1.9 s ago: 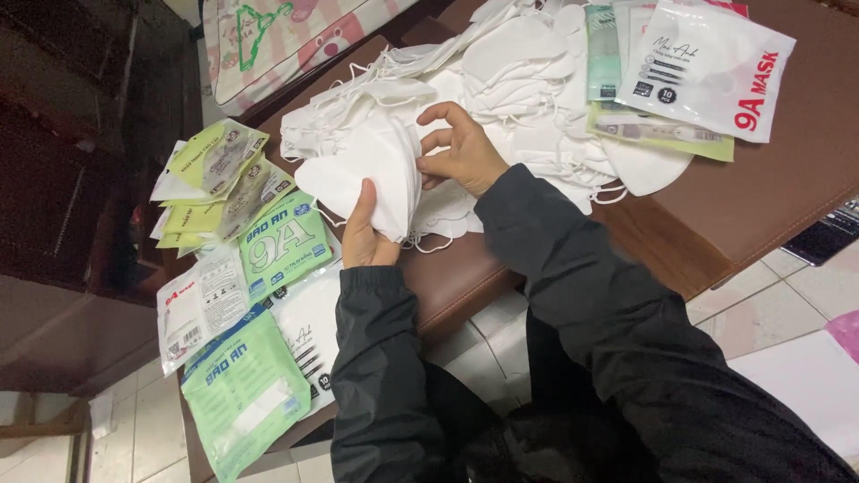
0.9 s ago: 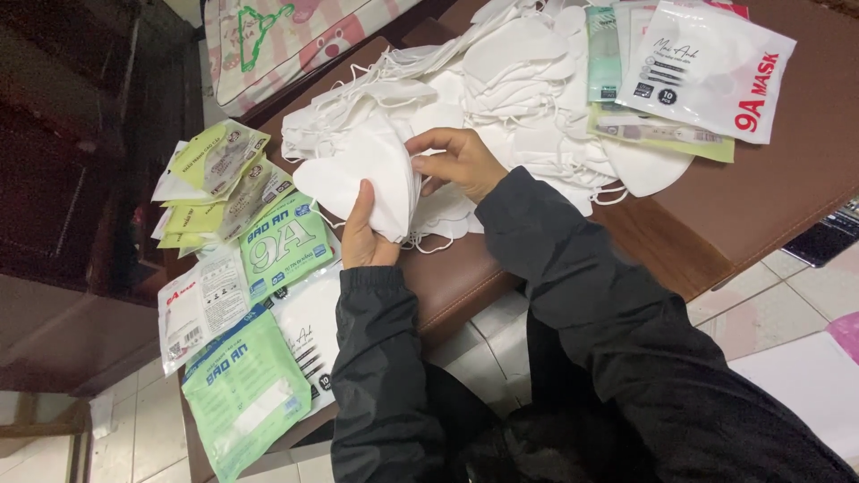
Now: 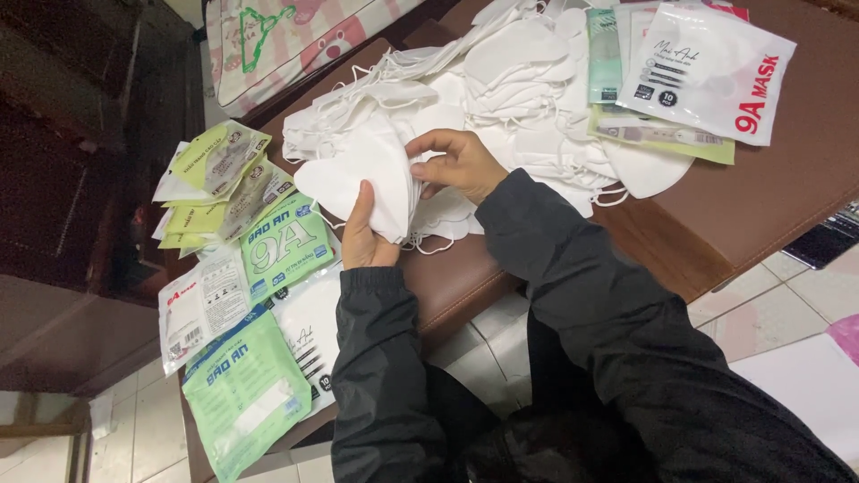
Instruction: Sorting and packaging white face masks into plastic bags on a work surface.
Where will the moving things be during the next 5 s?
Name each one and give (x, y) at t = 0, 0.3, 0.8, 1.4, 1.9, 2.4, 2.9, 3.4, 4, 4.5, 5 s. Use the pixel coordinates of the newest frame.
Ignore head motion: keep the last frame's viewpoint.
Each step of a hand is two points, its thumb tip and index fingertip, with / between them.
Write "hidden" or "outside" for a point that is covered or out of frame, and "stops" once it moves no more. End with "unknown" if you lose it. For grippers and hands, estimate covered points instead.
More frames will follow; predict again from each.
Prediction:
stack of white face masks: (364, 176) (364, 175) (364, 177) (294, 188) (297, 192) (324, 190) (361, 170) (267, 205) (273, 194) (306, 186) (311, 183)
white face mask: hidden hidden hidden (433, 193) (410, 191) (419, 107) (374, 159) hidden hidden hidden hidden
small bunch of white face masks: hidden hidden hidden (394, 211) (394, 211) (394, 211) (387, 208) (381, 205) (394, 45) (517, 50) (517, 50)
left hand: (366, 177)/(377, 163) (366, 176)/(379, 164) (367, 176)/(377, 165) (302, 192)/(306, 185) (301, 195)/(308, 189) (334, 183)/(321, 203) (346, 179)/(354, 177) (269, 197)/(270, 236) (282, 210)/(280, 221) (315, 191)/(305, 200) (319, 194)/(308, 193)
right hand: (409, 171)/(401, 151) (411, 171)/(405, 133) (410, 169)/(404, 147) (416, 165)/(412, 144) (403, 184)/(400, 156) (411, 144)/(418, 130) (389, 182)/(398, 184) (412, 232)/(371, 192) (460, 61)/(403, 31) (558, 82)/(547, 52) (693, 115)/(685, 87)

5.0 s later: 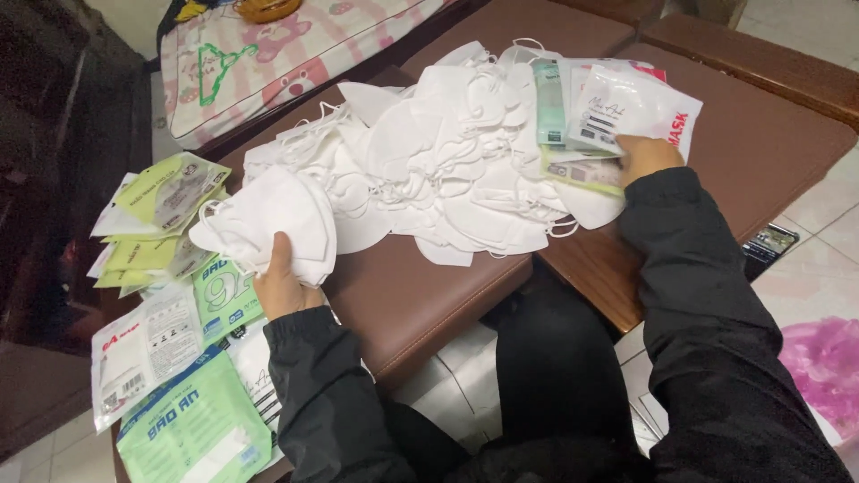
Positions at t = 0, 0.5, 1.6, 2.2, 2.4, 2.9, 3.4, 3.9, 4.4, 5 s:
stack of white face masks: (271, 221) (255, 226) (469, 115) (455, 123) (463, 120) (453, 121) (446, 127) (419, 143) (379, 251) (383, 259)
white 9A MASK plastic bag: (635, 117) (444, 175) (392, 272) (383, 276) (374, 265) (336, 220) (348, 231) (407, 252) (438, 299) (393, 191)
left hand: (279, 233)/(267, 231) (263, 231)/(251, 239) (482, 271)/(439, 223) (441, 268)/(438, 245) (374, 238)/(367, 214) (281, 238)/(275, 238) (302, 233)/(311, 233) (387, 249)/(386, 245) (381, 246)/(364, 230) (349, 248)/(343, 244)
right hand: (623, 161)/(615, 137) (426, 223)/(418, 206) (470, 135)/(509, 123) (458, 142)/(471, 115) (463, 139)/(477, 115) (453, 144)/(465, 120) (447, 147)/(453, 119) (429, 158)/(433, 129) (392, 232)/(377, 209) (393, 231)/(384, 215)

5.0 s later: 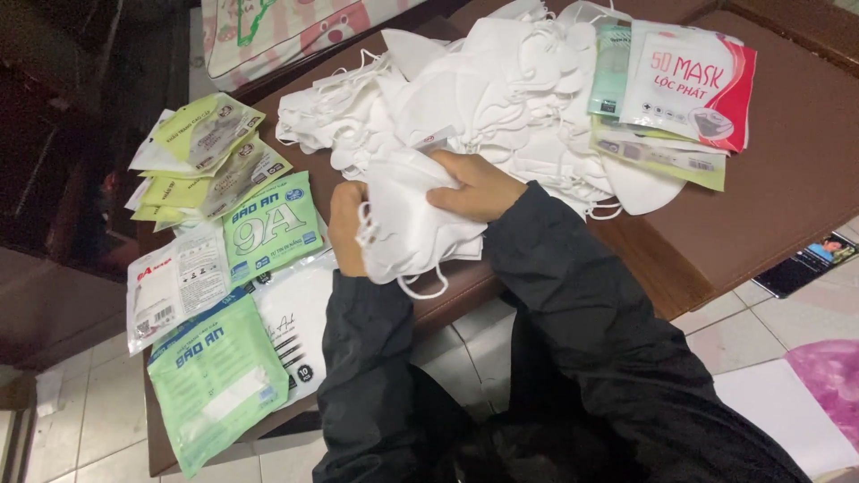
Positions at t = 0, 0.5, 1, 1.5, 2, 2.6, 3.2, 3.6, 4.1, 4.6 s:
stack of white face masks: (416, 215) (434, 169) (453, 199) (449, 234) (451, 230) (450, 242) (467, 127) (458, 129) (439, 150) (444, 179)
white 9A MASK plastic bag: (436, 142) (399, 151) (396, 154) (426, 180) (422, 183) (419, 200) (425, 203) (412, 224) (401, 234) (380, 221)
left hand: (382, 200)/(377, 195) (398, 201)/(396, 189) (395, 198)/(395, 193) (425, 228)/(417, 210) (420, 225)/(408, 218) (423, 230)/(415, 226) (415, 208)/(412, 209) (467, 242)/(461, 229) (464, 237)/(454, 220) (406, 211)/(398, 196)
right hand: (429, 187)/(421, 169) (442, 166)/(446, 151) (455, 201)/(449, 180) (443, 224)/(428, 212) (445, 216)/(437, 209) (442, 230)/(432, 224) (484, 126)/(467, 117) (478, 136)/(459, 125) (461, 159)/(451, 137) (459, 178)/(462, 154)

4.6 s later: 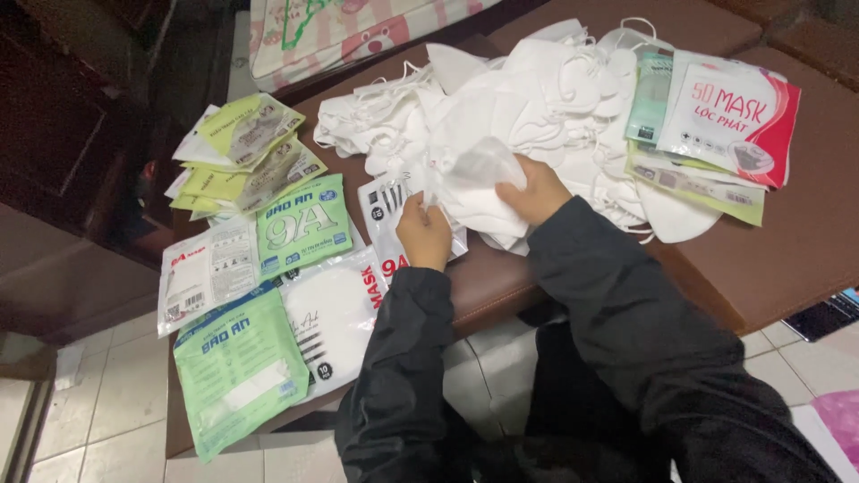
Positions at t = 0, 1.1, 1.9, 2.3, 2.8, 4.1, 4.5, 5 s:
stack of white face masks: (476, 185) (497, 175) (487, 163) (483, 158) (457, 158) hidden hidden hidden
white 9A MASK plastic bag: (409, 221) (456, 169) (475, 156) (471, 158) (448, 155) (346, 273) stops
white face mask: hidden hidden hidden hidden (506, 106) (486, 81) (457, 188) (473, 195)
left hand: (436, 213)/(429, 199) (502, 177)/(502, 161) (524, 192)/(525, 170) (516, 184)/(518, 162) (431, 176)/(427, 156) (327, 336)/(310, 290) (438, 205)/(415, 196) (440, 209)/(448, 197)
right hand: (491, 185)/(495, 162) (505, 180)/(511, 176) (515, 192)/(514, 179) (511, 196)/(505, 191) (552, 117)/(549, 113) (507, 92)/(506, 57) (484, 176)/(467, 149) (514, 106)/(517, 90)

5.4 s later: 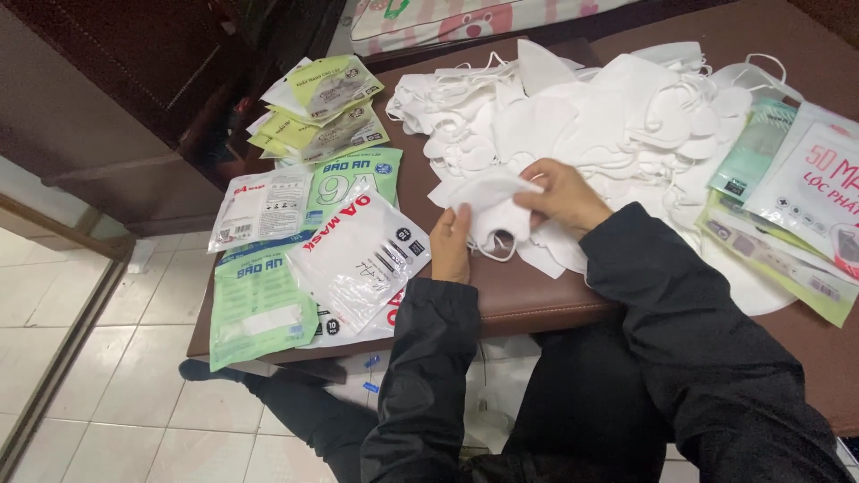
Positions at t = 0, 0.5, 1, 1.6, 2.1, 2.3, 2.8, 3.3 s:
white face mask: (537, 127) (534, 132) (489, 190) (486, 209) (486, 209) hidden hidden hidden
white face mask: hidden hidden (585, 120) (583, 118) (572, 117) (502, 184) (489, 212) (489, 212)
white face mask: hidden hidden hidden hidden hidden (534, 124) (534, 124) (522, 159)
left hand: (464, 204)/(462, 195) (464, 221)/(462, 198) (443, 204)/(463, 197) (465, 220)/(475, 205) (461, 203)/(470, 203) (447, 199)/(465, 195) (454, 201)/(464, 195) (458, 205)/(467, 200)
right hand: (514, 195)/(523, 177) (557, 125)/(569, 105) (522, 169)/(525, 161) (600, 119)/(621, 97) (614, 102)/(614, 104) (534, 156)/(532, 159) (529, 169)/(536, 151) (565, 142)/(560, 139)

